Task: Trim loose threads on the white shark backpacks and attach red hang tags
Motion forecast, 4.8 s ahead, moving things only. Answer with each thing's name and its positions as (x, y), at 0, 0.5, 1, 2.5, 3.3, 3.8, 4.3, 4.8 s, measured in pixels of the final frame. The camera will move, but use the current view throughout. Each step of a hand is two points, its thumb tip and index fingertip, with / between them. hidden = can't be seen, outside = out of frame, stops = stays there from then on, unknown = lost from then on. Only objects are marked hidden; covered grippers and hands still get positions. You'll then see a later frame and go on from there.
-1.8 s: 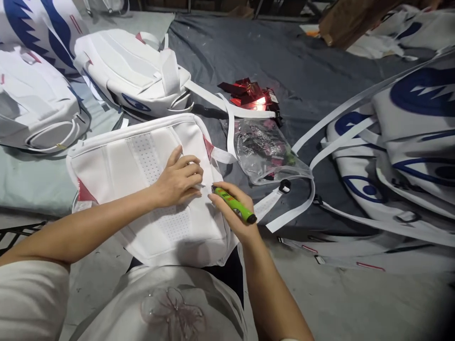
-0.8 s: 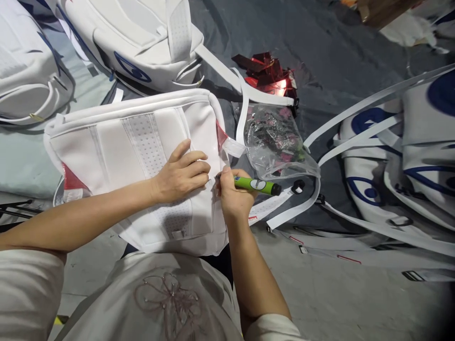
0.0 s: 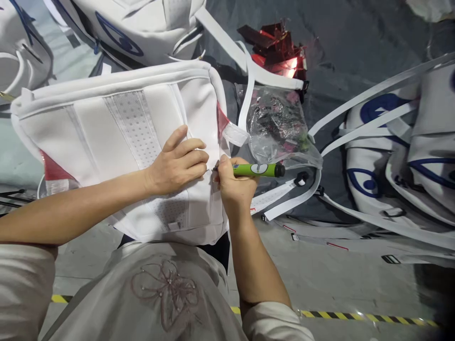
white shark backpack: (124, 153) (143, 173) (104, 321) (160, 209) (154, 208) (153, 208) (152, 205) (150, 205)
green thread-trimming pen tool: (254, 170) (253, 191) hidden (222, 187) (188, 189) (179, 184) stops
left hand: (203, 173)/(200, 171) (191, 156)/(186, 149) (159, 302)/(131, 277) (164, 161)/(178, 114) (165, 156)/(182, 112) (166, 154)/(182, 109) (165, 149)/(180, 112) (165, 148)/(179, 114)
right hand: (220, 155)/(219, 172) (222, 167)/(223, 165) unknown

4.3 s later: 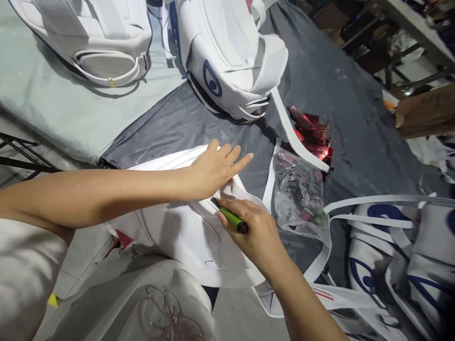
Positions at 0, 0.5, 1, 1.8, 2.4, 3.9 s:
white shark backpack: (188, 220) (187, 219) (186, 217) (195, 238) (204, 238) (206, 233)
green thread-trimming pen tool: (230, 216) (230, 215) (228, 214) (213, 222) (213, 214) (200, 201)
left hand: (222, 177)/(252, 155) (224, 176)/(250, 155) (227, 175)/(249, 155) (186, 192)/(238, 145) (186, 178)/(225, 140) (185, 168)/(219, 137)
right hand: (220, 211)/(215, 203) (220, 212)/(215, 204) (219, 210)/(215, 202) (203, 218)/(201, 210) (205, 209)/(204, 198) (193, 195)/(189, 184)

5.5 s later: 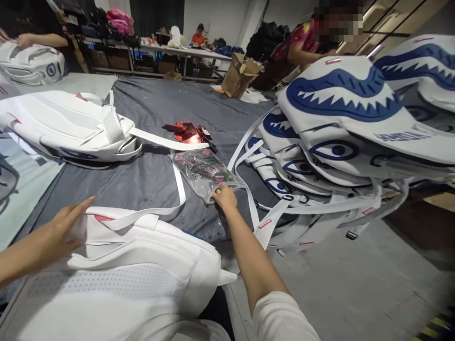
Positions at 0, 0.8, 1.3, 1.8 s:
white shark backpack: (121, 270) (117, 288) (92, 302) (87, 313)
green thread-trimming pen tool: (218, 192) (169, 243) (112, 249) (130, 247)
left hand: (86, 230)/(91, 200) (84, 236)/(89, 198) (47, 258)/(59, 230) (63, 270)/(57, 231)
right hand: (212, 193)/(220, 189) (160, 234)/(153, 237) (118, 251)/(108, 254) (113, 251)/(113, 254)

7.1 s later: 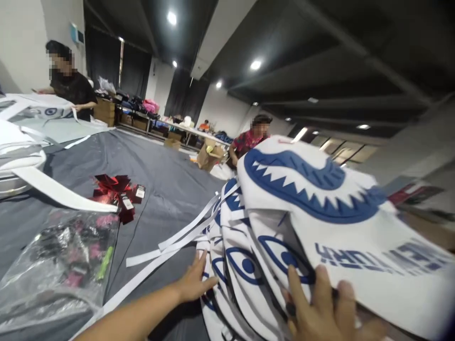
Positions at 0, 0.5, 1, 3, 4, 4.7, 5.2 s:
white shark backpack: (334, 223) (334, 217) (335, 209) stops
green thread-trimming pen tool: hidden hidden (209, 228) hidden (144, 237) stops
clear plastic bag of small items: (60, 265) (42, 259) outside hidden outside hidden hidden
bunch of red hang tags: (117, 194) (117, 194) (117, 194) (134, 228) (94, 276) (87, 272) (81, 269)

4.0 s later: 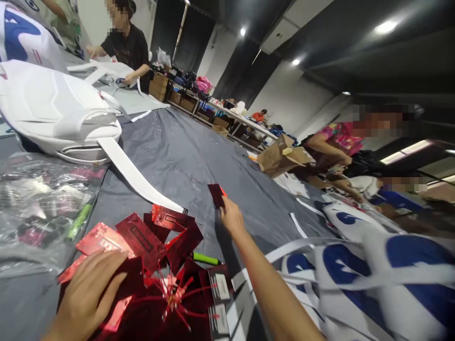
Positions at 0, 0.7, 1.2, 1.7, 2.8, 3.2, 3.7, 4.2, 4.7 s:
single red hang tag: (217, 195) (247, 214) hidden hidden outside outside outside outside outside
right hand: (222, 207)/(219, 195) (277, 201)/(265, 191) unknown

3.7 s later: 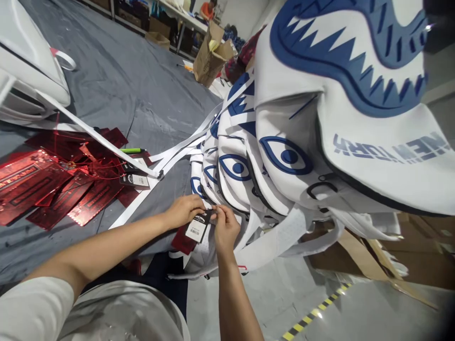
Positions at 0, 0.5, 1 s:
right hand: (219, 208)/(214, 206) (216, 210)/(210, 209) (215, 213)/(207, 215)

